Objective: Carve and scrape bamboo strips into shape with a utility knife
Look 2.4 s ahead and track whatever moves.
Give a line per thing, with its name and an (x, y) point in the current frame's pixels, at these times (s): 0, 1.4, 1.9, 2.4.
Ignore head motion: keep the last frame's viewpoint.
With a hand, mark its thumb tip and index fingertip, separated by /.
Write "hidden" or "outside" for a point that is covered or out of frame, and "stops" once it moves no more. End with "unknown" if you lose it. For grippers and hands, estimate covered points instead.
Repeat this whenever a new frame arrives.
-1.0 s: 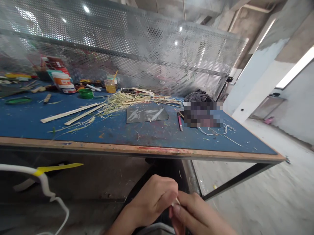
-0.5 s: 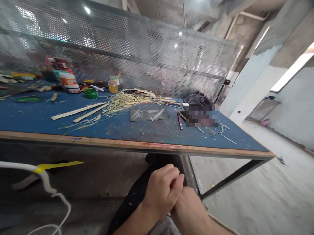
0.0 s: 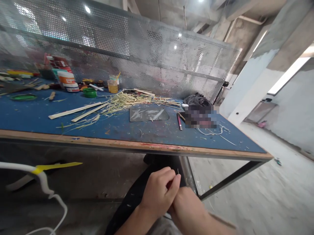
right hand: (169, 203)/(164, 201) (158, 131)/(161, 131) (159, 129)/(160, 130) (160, 123)/(160, 124)

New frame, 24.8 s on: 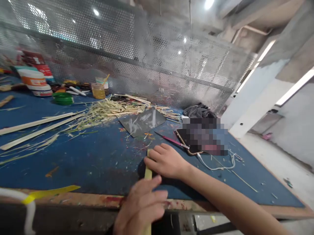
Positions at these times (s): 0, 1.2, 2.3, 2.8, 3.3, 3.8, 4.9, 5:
flat pale bamboo strip: (148, 186) (167, 118) (151, 113) (152, 113) (151, 115) (189, 100) (181, 106) (180, 104)
right hand: (148, 163)/(150, 163) (170, 132)/(174, 130) (159, 130)/(162, 125) unknown

